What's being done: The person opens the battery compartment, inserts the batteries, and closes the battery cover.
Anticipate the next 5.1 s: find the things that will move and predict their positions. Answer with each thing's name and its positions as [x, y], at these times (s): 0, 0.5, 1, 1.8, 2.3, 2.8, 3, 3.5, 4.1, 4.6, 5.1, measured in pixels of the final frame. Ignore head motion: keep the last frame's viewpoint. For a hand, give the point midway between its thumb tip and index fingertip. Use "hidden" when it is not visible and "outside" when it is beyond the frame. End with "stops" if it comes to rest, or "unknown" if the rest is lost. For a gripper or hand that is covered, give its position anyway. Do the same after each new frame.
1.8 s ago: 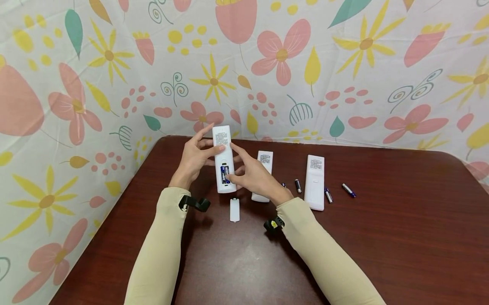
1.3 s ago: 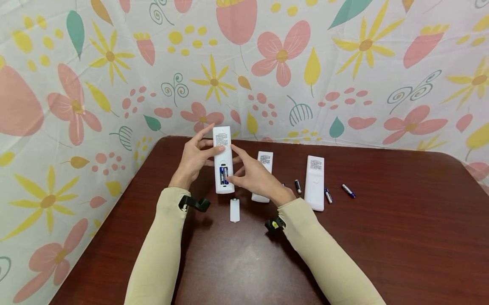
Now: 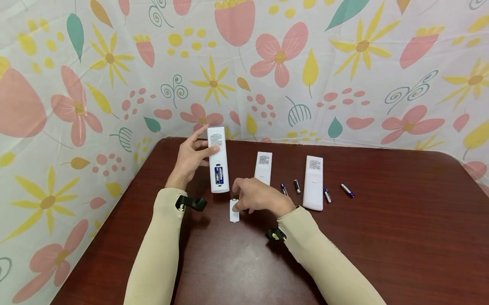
white battery cover: [234, 211] [233, 211] [234, 212] [236, 208] [242, 192] [238, 177] [234, 175] [226, 175] stops
right hand: [242, 203] [242, 211] [242, 212] [244, 201] [249, 185] [245, 171] [243, 168] [236, 169] [233, 171] [236, 167] [236, 152]

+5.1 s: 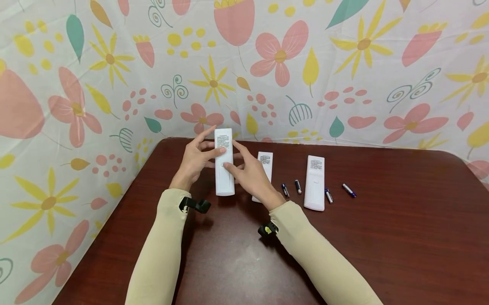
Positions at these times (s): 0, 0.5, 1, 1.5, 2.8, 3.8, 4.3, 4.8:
white remote control: [224, 162] [225, 162] [227, 161] [227, 162] [223, 168] [223, 172] stops
white battery cover: [225, 177] [225, 178] [225, 178] [225, 178] [221, 182] [221, 186] stops
left hand: [228, 137] [228, 137] [229, 137] [229, 137] [225, 145] [225, 153] [223, 154] [223, 157]
right hand: [236, 152] [235, 152] [236, 152] [236, 153] [232, 169] [230, 177] [229, 180] [228, 181]

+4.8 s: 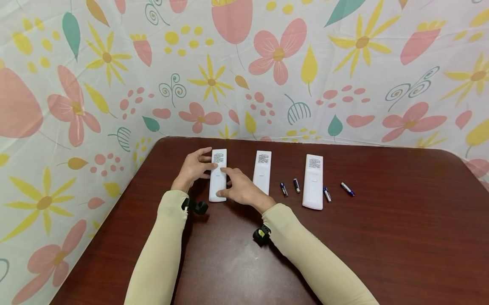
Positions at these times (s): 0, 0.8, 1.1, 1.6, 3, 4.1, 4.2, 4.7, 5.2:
left hand: [222, 156] [222, 157] [223, 158] [221, 154] [256, 147] [266, 155] [267, 156] stops
right hand: [227, 180] [226, 181] [226, 182] [227, 180] [257, 169] [276, 171] [275, 173] [272, 176] [270, 176]

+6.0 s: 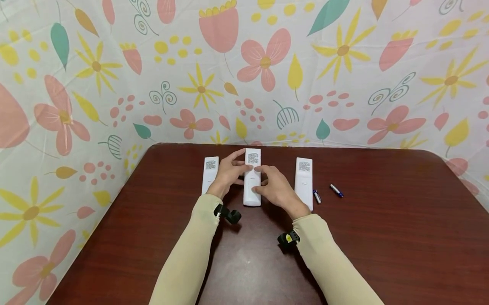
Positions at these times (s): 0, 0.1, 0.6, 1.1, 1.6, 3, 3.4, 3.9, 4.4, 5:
white battery cover: [252, 190] [252, 189] [252, 186] [251, 186] [252, 185] [267, 186] [266, 190] [263, 202] [263, 212] [263, 216]
right hand: [263, 179] [262, 179] [261, 181] [261, 182] [262, 180] [275, 179] [274, 183] [272, 194] [271, 205] [271, 209]

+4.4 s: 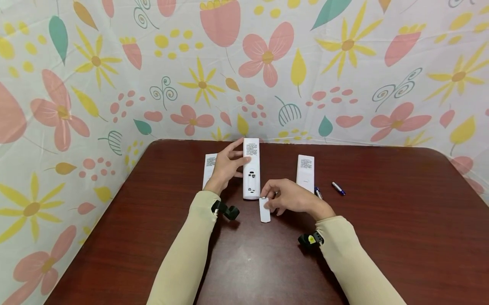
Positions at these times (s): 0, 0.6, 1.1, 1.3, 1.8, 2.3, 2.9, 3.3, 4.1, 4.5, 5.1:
blue and silver battery: hidden hidden hidden hidden [275, 190] [273, 188] [270, 185] [269, 178] [257, 176] [253, 179] [252, 184]
right hand: [272, 202] [272, 207] [272, 198] [274, 190] [281, 179] [280, 185] [278, 186] [276, 175] [264, 170] [261, 174] [260, 177]

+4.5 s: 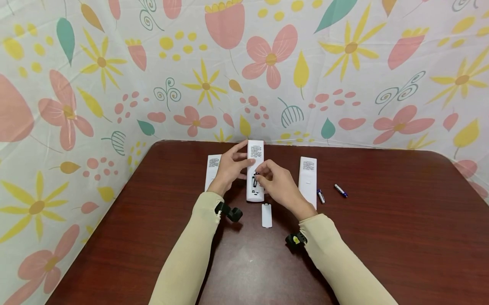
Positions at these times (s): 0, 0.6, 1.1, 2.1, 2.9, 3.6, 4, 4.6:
right hand: [263, 175] [262, 179] [262, 177] [267, 160] stops

